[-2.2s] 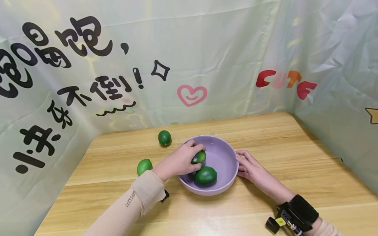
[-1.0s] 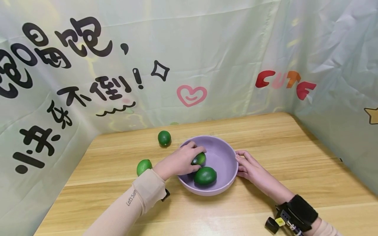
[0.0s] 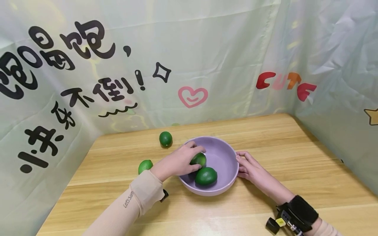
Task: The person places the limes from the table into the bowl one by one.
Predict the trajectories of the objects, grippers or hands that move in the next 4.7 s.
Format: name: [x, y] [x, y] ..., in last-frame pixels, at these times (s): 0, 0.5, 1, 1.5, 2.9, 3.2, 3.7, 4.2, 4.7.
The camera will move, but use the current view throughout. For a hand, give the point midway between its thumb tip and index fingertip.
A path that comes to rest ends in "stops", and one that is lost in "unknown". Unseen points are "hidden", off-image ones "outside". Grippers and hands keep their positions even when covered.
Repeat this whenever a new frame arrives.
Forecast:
left hand: [207, 160] [205, 159] [199, 155] [191, 151] [159, 158] [157, 160] [154, 166] stops

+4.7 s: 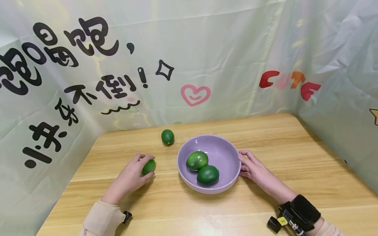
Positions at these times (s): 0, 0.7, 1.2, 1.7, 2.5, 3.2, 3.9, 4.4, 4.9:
bright green lime: [148, 167] [148, 167] [147, 167] [147, 168] [147, 167] [147, 168] [147, 164] [150, 156] [155, 150]
left hand: [157, 166] [156, 167] [156, 167] [155, 167] [155, 168] [155, 168] [155, 164] [158, 156] [164, 150]

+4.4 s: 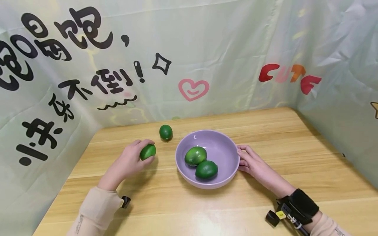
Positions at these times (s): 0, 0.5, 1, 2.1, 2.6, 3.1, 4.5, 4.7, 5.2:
bright green lime: [148, 152] [152, 146] [159, 142] [181, 140] [195, 142] [207, 145] [216, 150] [216, 151] [217, 155]
left hand: [156, 152] [162, 147] [169, 142] [191, 140] [205, 144] [218, 146] [227, 153] stops

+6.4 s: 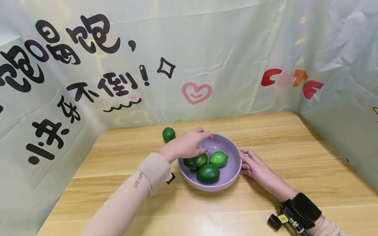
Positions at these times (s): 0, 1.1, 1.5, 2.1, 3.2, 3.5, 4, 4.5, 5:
left hand: [214, 146] [185, 131] [181, 130] [177, 129] [177, 133] [176, 134] [174, 135] [176, 133] [180, 129]

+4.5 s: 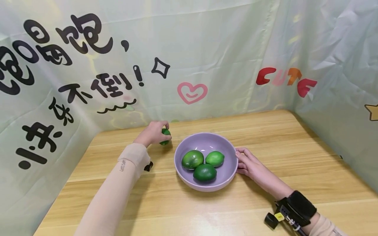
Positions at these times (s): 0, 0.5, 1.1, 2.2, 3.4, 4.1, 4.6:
dark green lime: [165, 137] [168, 132] [175, 128] [198, 134] [208, 146] [205, 148] [203, 149]
left hand: [172, 134] [175, 129] [182, 127] [206, 136] [216, 152] [213, 155] [210, 150]

